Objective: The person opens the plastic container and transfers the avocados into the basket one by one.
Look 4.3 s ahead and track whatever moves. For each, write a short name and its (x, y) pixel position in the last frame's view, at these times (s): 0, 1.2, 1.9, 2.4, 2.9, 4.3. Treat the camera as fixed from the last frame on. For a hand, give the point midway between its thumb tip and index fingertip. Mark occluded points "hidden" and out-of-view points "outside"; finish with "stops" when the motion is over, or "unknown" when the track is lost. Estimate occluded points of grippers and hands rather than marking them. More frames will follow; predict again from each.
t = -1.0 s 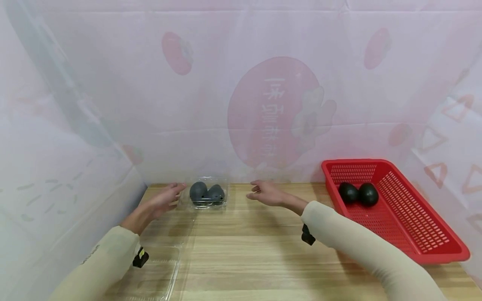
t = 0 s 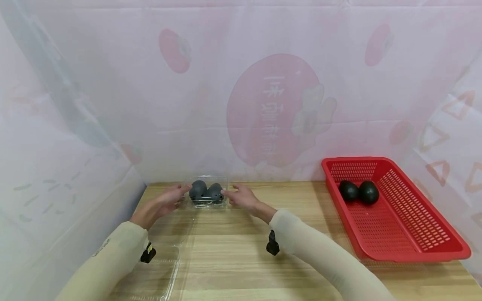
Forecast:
clear plastic clamshell container: (206, 193) (214, 189) (229, 194) (239, 202) (250, 209) (258, 217)
dark green avocado: (215, 193) (222, 189) (238, 193) (249, 201) (260, 210) (268, 217)
dark green avocado: (198, 191) (204, 189) (219, 193) (229, 201) (240, 209) (247, 216)
left hand: (179, 186) (185, 189) (205, 198) (215, 204) (227, 214) (234, 210)
right hand: (221, 187) (227, 185) (244, 187) (256, 195) (268, 205) (277, 217)

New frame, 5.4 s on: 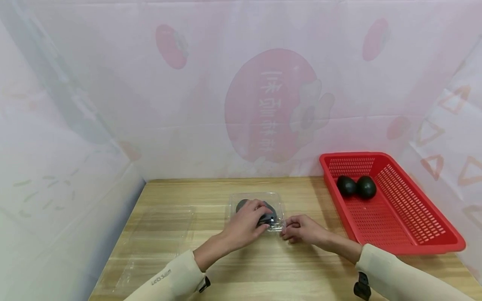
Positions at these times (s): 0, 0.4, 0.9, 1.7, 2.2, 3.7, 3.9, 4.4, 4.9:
left hand: (265, 219) (271, 224) (276, 227) (276, 229) (275, 229) (235, 207) (226, 204) (217, 216) (223, 229)
right hand: (276, 230) (277, 231) (278, 232) (276, 232) (276, 232) (279, 225) (278, 220) (258, 217) (243, 221)

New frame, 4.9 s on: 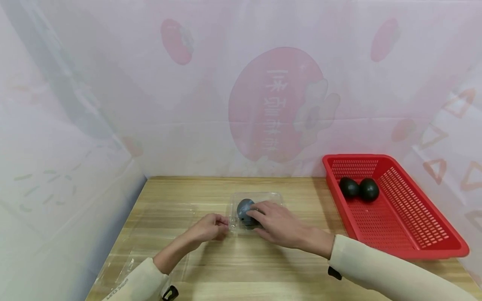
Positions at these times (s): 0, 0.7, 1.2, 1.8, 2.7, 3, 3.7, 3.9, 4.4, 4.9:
left hand: (224, 228) (224, 232) (224, 231) (224, 232) (224, 231) (225, 233) (224, 236) (223, 235) (224, 216) (229, 214)
right hand: (243, 221) (228, 228) (228, 228) (228, 226) (225, 222) (228, 224) (245, 218) (250, 214) (255, 208) (258, 197)

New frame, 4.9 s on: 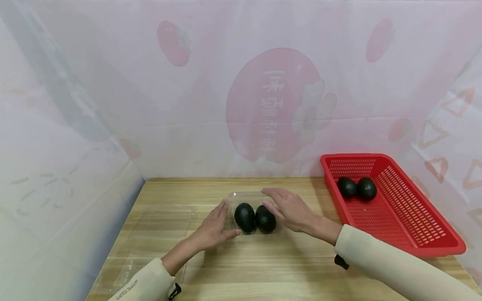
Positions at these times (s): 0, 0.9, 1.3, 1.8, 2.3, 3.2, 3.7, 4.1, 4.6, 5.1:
left hand: (228, 215) (232, 214) (232, 214) (232, 214) (234, 216) (238, 215) (239, 215) unknown
right hand: (256, 197) (259, 176) (261, 169) (265, 165) (268, 174) (277, 191) (278, 191) (278, 190) (270, 181) (262, 190)

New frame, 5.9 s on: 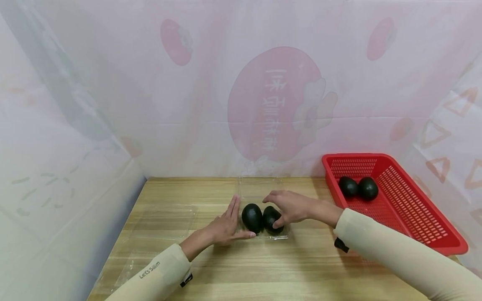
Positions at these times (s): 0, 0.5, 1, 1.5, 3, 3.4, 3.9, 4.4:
dark green avocado: (273, 220) (272, 220) (272, 221) (271, 221) (276, 214) (278, 213) (284, 209) (289, 204)
right hand: (262, 214) (263, 218) (261, 221) (260, 224) (265, 218) (267, 216) (272, 212) (276, 206)

